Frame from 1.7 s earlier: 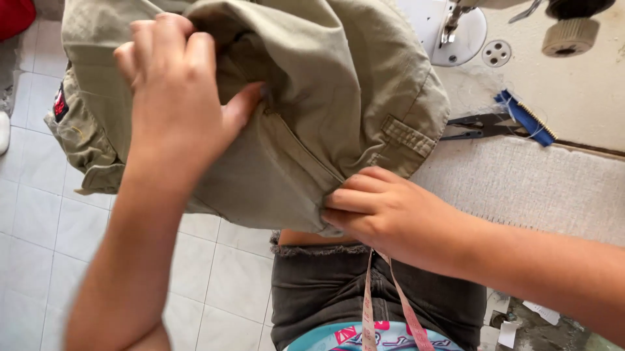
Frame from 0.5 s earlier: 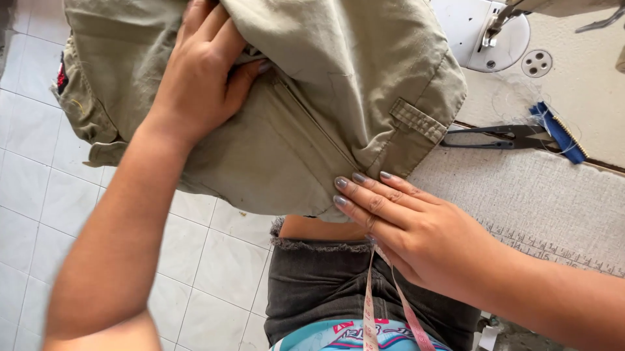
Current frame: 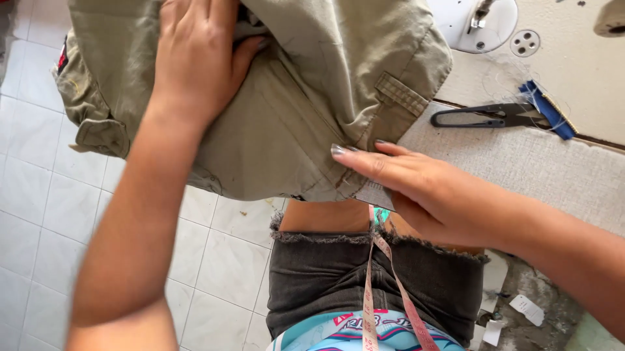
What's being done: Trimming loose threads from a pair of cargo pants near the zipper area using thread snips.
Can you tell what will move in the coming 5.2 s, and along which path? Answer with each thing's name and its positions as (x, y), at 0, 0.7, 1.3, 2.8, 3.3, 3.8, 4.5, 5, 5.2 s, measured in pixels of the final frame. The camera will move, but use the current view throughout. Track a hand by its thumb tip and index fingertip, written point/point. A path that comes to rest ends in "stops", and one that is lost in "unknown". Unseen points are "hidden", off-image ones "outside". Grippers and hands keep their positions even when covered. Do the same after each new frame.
olive green cargo pants: (259, 83) (272, 66) (293, 64) (296, 59) (295, 57) (306, 59) (303, 68) (297, 70) (295, 70)
left hand: (257, 38)/outside (328, 179)/(333, 171) (280, 164)/(286, 160) unknown
right hand: (396, 191)/(339, 160) (375, 178)/(375, 169) (371, 174)/(374, 168) (377, 173)/(382, 172) (377, 174)/(382, 173) (378, 173)/(383, 172) (377, 172)/(381, 169) (376, 176)/(380, 171) (375, 177)/(381, 172)

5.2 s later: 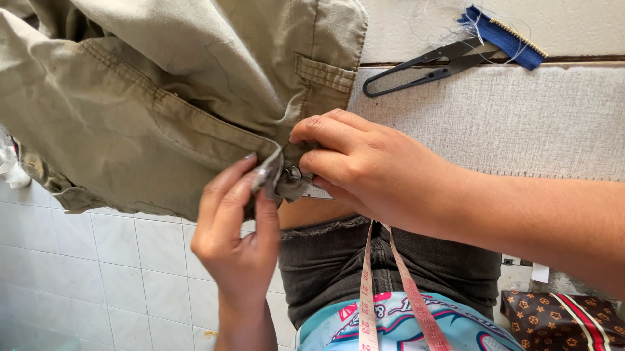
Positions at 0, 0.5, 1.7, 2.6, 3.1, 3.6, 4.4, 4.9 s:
olive green cargo pants: (171, 93) (170, 93) (129, 97) (108, 98) (151, 67) (139, 78) (183, 64) (156, 73)
left hand: (264, 185)/(262, 172) (268, 189)/(270, 184) (152, 238)/(147, 220) (73, 262)/(37, 252) unknown
right hand: (311, 178)/(316, 171) (307, 178)/(299, 167) (187, 108)/(166, 95) (194, 119)/(176, 111) (190, 121)/(167, 112) (197, 113)/(182, 105) (188, 114)/(177, 114) (160, 131)/(165, 121)

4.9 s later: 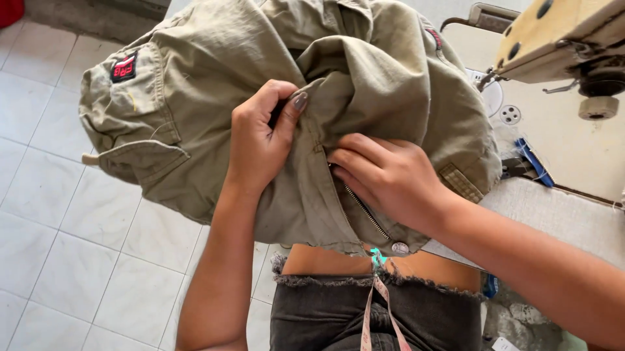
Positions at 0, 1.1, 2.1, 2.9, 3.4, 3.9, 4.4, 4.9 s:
olive green cargo pants: (298, 117) (318, 117) (304, 134) (304, 134) (309, 124) (313, 135) (304, 139) (307, 153)
black thread snips: (516, 168) (516, 168) (464, 308) (252, 69) (271, 57) (296, 58) (291, 305) (149, 259)
left hand: (301, 96)/(304, 99) (311, 133)/(312, 104) (418, 293)/(456, 286) (284, 83)/(265, 70) (287, 68)/(282, 78) (329, 100)/(291, 60) (335, 307)/(293, 285) (215, 222)/(181, 212)
right hand: (339, 165)/(334, 158) (404, 195)/(392, 179) (495, 322)/(482, 297) (317, 168)/(316, 172) (282, 186)/(288, 194) (332, 269)/(334, 280) (341, 289)/(343, 286) (313, 227)/(298, 187)

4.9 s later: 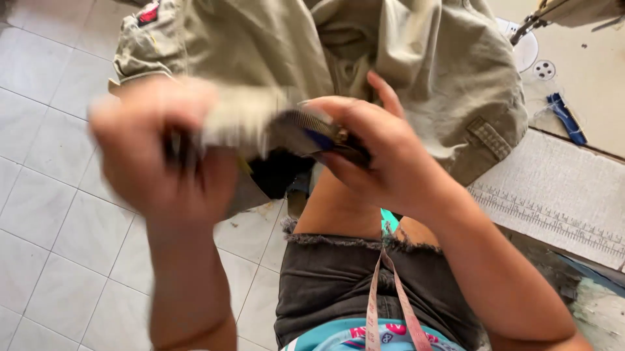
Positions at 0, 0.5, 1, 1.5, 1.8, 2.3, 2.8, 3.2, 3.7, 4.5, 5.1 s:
olive green cargo pants: (327, 78) (372, 94) (361, 85) (372, 90) (376, 87) (378, 87) (374, 86) (380, 81) (387, 87) (386, 151) (387, 164)
black thread snips: (179, 148) (375, 41) (393, 146) (357, 120) (364, 123) (404, 119) (382, 128) (396, 136) (356, 183) (369, 226) (386, 231)
left hand: (241, 121)/(207, 113) (404, 53)/(381, 28) (398, 153)/(392, 123) (375, 106)/(363, 123) (373, 105)/(374, 103) (420, 123)/(401, 138) (389, 132)/(391, 132) (399, 140)/(397, 138) (373, 168)/(331, 128) (388, 227)/(387, 229) (387, 229)/(387, 227)
right hand: (329, 154)/(317, 109) (436, 144)/(447, 124) (430, 129)/(431, 126) (417, 156)/(447, 113) (411, 137)/(439, 117) (439, 123)/(435, 128) (468, 107)/(464, 115) (436, 101)/(434, 86) (431, 153)/(438, 118) (425, 245)/(402, 235) (412, 253)/(391, 243)

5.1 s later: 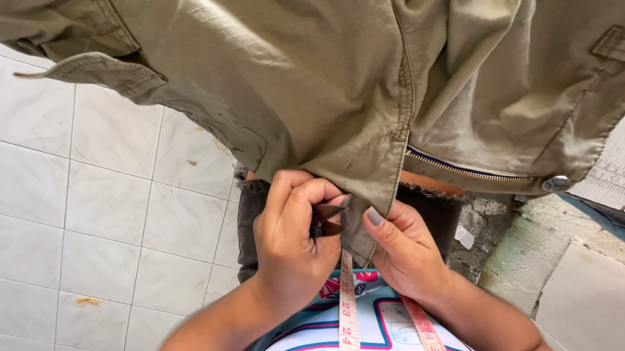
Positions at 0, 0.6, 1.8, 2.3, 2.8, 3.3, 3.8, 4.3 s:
olive green cargo pants: (342, 93) (339, 79) (366, 53) (393, 37) (400, 45) (429, 28) (451, 29) (384, 43)
black thread snips: (324, 219) (312, 190) (362, 196) (410, 168) (518, 228) (509, 234) (526, 284) (584, 237)
left hand: (334, 200)/(334, 195) (328, 179)/(323, 182) (407, 195)/(398, 135) (418, 150)/(426, 136) (498, 202)/(519, 185) (477, 200)/(532, 178) (532, 242)/(547, 218) (588, 261)/(582, 190)
right hand: (370, 216)/(345, 204) (392, 181)/(354, 175) (398, 220)/(374, 234) (483, 219)/(479, 209) (489, 227)/(495, 206) (527, 214)/(519, 220) (469, 210)/(473, 214) (476, 228)/(478, 213)

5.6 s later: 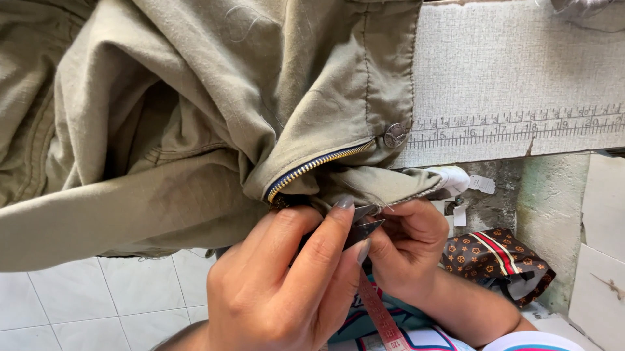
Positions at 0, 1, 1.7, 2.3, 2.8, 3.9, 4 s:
olive green cargo pants: (205, 122) (209, 127) (211, 125) (211, 128) (217, 133) stops
black thread snips: (353, 226) (350, 218) (358, 226) (356, 242) (353, 235) (358, 222) (344, 236)
left hand: (359, 245)/(344, 209) (344, 229)/(342, 220) (323, 235)/(359, 182) (347, 258)/(344, 212) (356, 238)/(346, 219) (352, 229)/(344, 226) (355, 235)/(348, 203)
right hand: (373, 226)/(384, 215) (363, 228)/(376, 216) (372, 231)/(382, 214) (370, 224)/(381, 214) (377, 234)/(380, 222) (367, 241)/(376, 226) (371, 243)/(381, 225)

